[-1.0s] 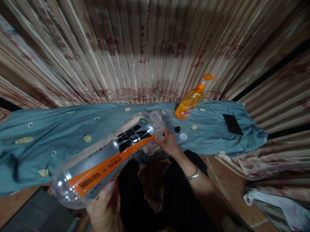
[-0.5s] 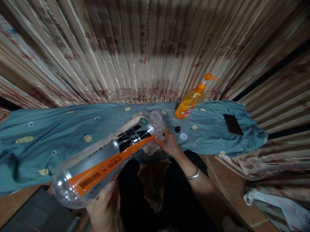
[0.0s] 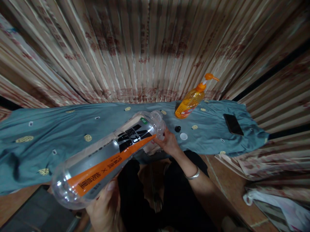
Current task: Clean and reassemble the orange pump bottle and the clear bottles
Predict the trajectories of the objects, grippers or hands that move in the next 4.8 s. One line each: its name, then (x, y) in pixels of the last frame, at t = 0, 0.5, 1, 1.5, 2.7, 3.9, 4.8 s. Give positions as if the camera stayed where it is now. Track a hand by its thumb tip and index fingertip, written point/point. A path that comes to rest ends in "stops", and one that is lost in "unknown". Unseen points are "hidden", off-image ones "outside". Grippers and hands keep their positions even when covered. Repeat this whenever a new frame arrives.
left hand: (118, 171)/(101, 168) (119, 170)/(92, 160) (118, 170)/(90, 157) (119, 171)/(86, 158) unknown

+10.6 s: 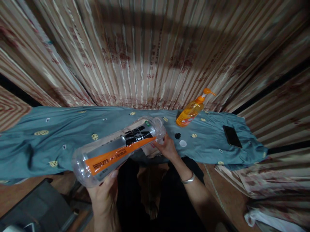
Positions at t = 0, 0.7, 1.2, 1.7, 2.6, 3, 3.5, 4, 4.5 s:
large clear bottle with orange and silver label: (117, 153) (119, 151) (118, 154) (116, 156) (112, 155) (110, 154) stops

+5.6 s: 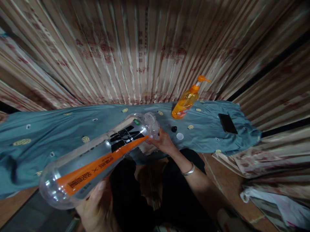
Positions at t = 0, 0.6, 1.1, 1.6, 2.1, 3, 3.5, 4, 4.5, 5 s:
left hand: (112, 172)/(82, 163) (107, 172)/(79, 163) (106, 171)/(78, 163) (107, 174)/(84, 165) (110, 173)/(88, 170) (110, 171)/(85, 165) (110, 171)/(84, 167) unknown

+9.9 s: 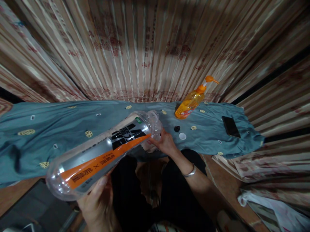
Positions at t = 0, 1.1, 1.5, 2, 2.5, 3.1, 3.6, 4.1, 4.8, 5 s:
left hand: (110, 167)/(90, 160) (112, 169)/(73, 156) (114, 168)/(73, 153) (112, 168)/(88, 162) (112, 170)/(90, 165) (115, 169)/(89, 163) (113, 170)/(80, 159) (114, 170)/(84, 162) (114, 171)/(90, 166) (115, 170)/(91, 167)

